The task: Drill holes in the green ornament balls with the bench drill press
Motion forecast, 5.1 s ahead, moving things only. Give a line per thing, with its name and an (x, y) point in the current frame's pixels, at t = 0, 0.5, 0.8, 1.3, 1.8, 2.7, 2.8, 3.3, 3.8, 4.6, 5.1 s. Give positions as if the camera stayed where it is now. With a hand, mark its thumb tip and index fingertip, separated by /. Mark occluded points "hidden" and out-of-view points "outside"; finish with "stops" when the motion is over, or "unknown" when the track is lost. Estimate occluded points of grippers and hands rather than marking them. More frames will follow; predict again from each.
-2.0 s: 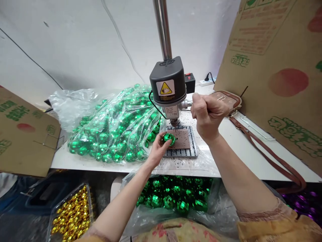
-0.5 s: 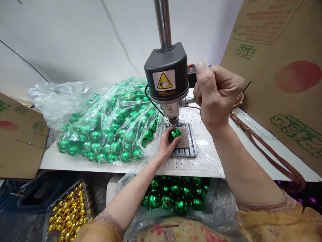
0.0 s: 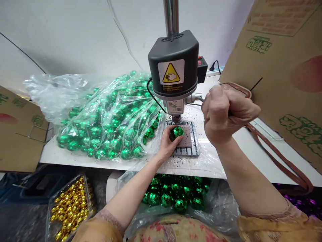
drill press feed lever with red knob: (213, 106) (211, 115) (209, 117) (217, 90) (215, 91) (217, 92) (217, 93) (220, 93) (220, 94) (219, 67) (212, 65)
green faceted ornament ball: hidden hidden hidden hidden hidden (156, 123) (164, 129) (173, 133) (173, 132) (172, 132) (177, 132)
left hand: (182, 135)/(176, 126) (182, 135)/(176, 126) (182, 135)/(176, 126) (180, 136)/(173, 129) (172, 190)/(170, 184) (159, 127)/(159, 116) (167, 134)/(167, 121) (175, 137)/(176, 125) (179, 136)/(174, 125) (178, 135)/(171, 126) (183, 136)/(177, 125)
right hand: (213, 87)/(213, 118) (213, 101)/(216, 125) (209, 109)/(218, 129) (217, 60)/(213, 99) (218, 62)/(213, 102) (217, 68)/(210, 105) (218, 68)/(209, 105) (218, 67)/(212, 107) (217, 70)/(211, 109) (215, 25)/(214, 76) (204, 28)/(218, 63)

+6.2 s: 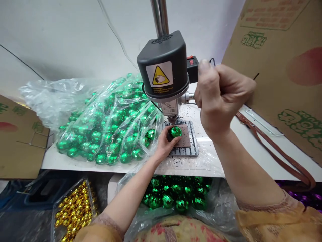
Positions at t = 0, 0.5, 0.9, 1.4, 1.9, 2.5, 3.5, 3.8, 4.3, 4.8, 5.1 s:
drill press feed lever with red knob: (207, 87) (204, 110) (202, 115) (204, 104) (204, 90) (206, 92) (207, 90) (207, 83) (205, 70) (205, 100) (204, 108)
green faceted ornament ball: (150, 136) (150, 136) (150, 136) (150, 136) (150, 136) (150, 130) (173, 130) (173, 130) (176, 132) stops
left hand: (180, 136)/(174, 126) (181, 137)/(174, 126) (181, 137)/(175, 127) (181, 137)/(174, 126) (171, 182)/(168, 172) (152, 136)/(155, 123) (175, 135)/(170, 124) (173, 131)/(171, 124) (179, 137)/(174, 127) stops
right hand: (204, 61)/(201, 103) (203, 93)/(209, 121) (201, 106)/(213, 127) (202, 87)/(205, 117) (202, 64)/(202, 104) (204, 68)/(208, 104) (201, 66)/(205, 105) (199, 51)/(205, 96) (191, 34)/(206, 79) (202, 80)/(203, 115) (202, 94)/(209, 120)

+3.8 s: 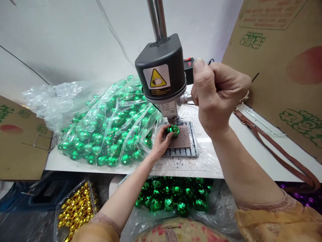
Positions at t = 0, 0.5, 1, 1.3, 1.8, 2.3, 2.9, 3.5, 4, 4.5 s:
drill press feed lever with red knob: (203, 85) (201, 72) (201, 101) (202, 109) (200, 117) (199, 120) (203, 97) stops
green faceted ornament ball: (173, 130) (175, 133) (174, 134) (174, 134) (173, 134) (172, 133) (164, 161) hidden hidden hidden
green faceted ornament ball: hidden hidden hidden hidden hidden hidden hidden hidden (154, 125) (164, 134)
left hand: (173, 132)/(171, 125) (179, 138)/(174, 127) (180, 138)/(174, 127) (180, 138)/(174, 128) (180, 138)/(174, 128) (180, 138)/(173, 128) (172, 161)/(169, 150) (150, 138)/(157, 136) (158, 130)/(157, 123) (158, 128)/(162, 125)
right hand: (194, 54)/(202, 97) (186, 37)/(202, 81) (198, 81)/(200, 115) (199, 95)/(207, 121) (197, 109)/(214, 129) (193, 118)/(210, 135) (201, 67)/(202, 104) (198, 71)/(200, 106) (198, 72)/(201, 108) (199, 72)/(203, 108)

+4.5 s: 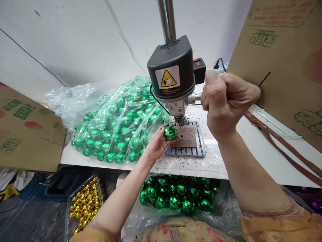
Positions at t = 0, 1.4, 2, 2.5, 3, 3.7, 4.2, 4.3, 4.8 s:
drill press feed lever with red knob: (212, 93) (212, 76) (210, 104) (209, 113) (207, 119) (210, 91) (210, 92) stops
green faceted ornament ball: (170, 132) (182, 132) (182, 133) (183, 133) (182, 133) hidden hidden hidden hidden
left hand: (165, 126)/(168, 124) (186, 137)/(180, 127) (187, 137)/(180, 128) (188, 137)/(181, 128) (187, 137)/(180, 128) (173, 213)/(172, 196) (154, 131)/(159, 128) (153, 130)/(158, 126) (160, 127)/(161, 120)
right hand: (208, 71)/(212, 106) (204, 48)/(211, 88) (208, 88)/(211, 117) (207, 104)/(216, 125) (203, 115)/(219, 134) (205, 72)/(210, 101) (211, 70)/(210, 105) (211, 70)/(209, 105) (208, 72)/(211, 106)

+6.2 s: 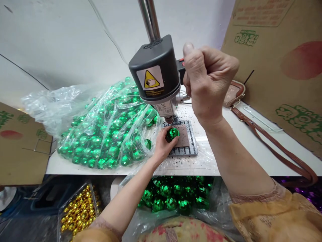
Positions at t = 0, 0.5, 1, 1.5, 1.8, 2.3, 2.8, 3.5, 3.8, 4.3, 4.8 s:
drill press feed lever with red knob: (195, 73) (194, 82) (195, 109) (194, 116) (194, 118) (193, 92) (193, 94) (194, 95) (195, 95) (192, 72) (194, 87)
green faceted ornament ball: (173, 134) (174, 133) (174, 133) (174, 133) (174, 134) (174, 174) hidden hidden hidden hidden hidden
green faceted ornament ball: (147, 145) (147, 145) (147, 145) (147, 145) (147, 145) (147, 145) (147, 143) (164, 132) (168, 132) (171, 132) (174, 133)
left hand: (178, 136)/(173, 127) (180, 135)/(173, 128) (180, 136)/(173, 128) (180, 136)/(173, 128) (179, 136)/(173, 128) (182, 183)/(173, 168) (147, 147)/(149, 143) (167, 131)/(165, 125) (170, 131)/(168, 125) (175, 135)/(171, 126) (178, 136)/(174, 126)
right hand: (177, 40)/(193, 82) (185, 53)/(196, 95) (194, 96)/(202, 120) (192, 107)/(207, 125) (189, 114)/(206, 133) (188, 71)/(195, 105) (189, 73)/(195, 107) (188, 75)/(196, 108) (188, 72)/(193, 107) (179, 44)/(190, 85) (184, 58)/(192, 100)

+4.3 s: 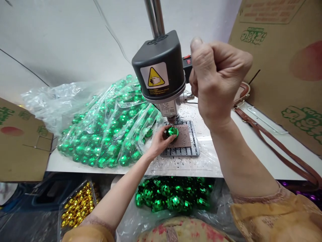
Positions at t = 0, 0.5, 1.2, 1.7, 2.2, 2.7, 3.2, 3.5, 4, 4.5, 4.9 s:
drill press feed lever with red knob: (201, 70) (204, 86) (206, 109) (204, 116) (204, 117) (207, 89) (203, 78) (204, 78) (199, 81) (196, 67) (197, 66)
left hand: (176, 135)/(173, 126) (180, 136)/(175, 125) (180, 136)/(174, 127) (181, 137)/(174, 128) (180, 137)/(173, 128) (181, 136)/(173, 128) (162, 207)/(160, 192) (160, 211)/(162, 193) (163, 158)/(165, 148) (164, 155)/(162, 148) (163, 154)/(162, 147)
right hand: (189, 38)/(197, 84) (194, 54)/(199, 99) (199, 94)/(210, 119) (197, 107)/(211, 128) (195, 113)/(212, 132) (196, 63)/(201, 102) (192, 46)/(202, 88) (193, 45)/(207, 86) (194, 47)/(206, 86) (192, 6)/(192, 53) (200, 2)/(192, 52)

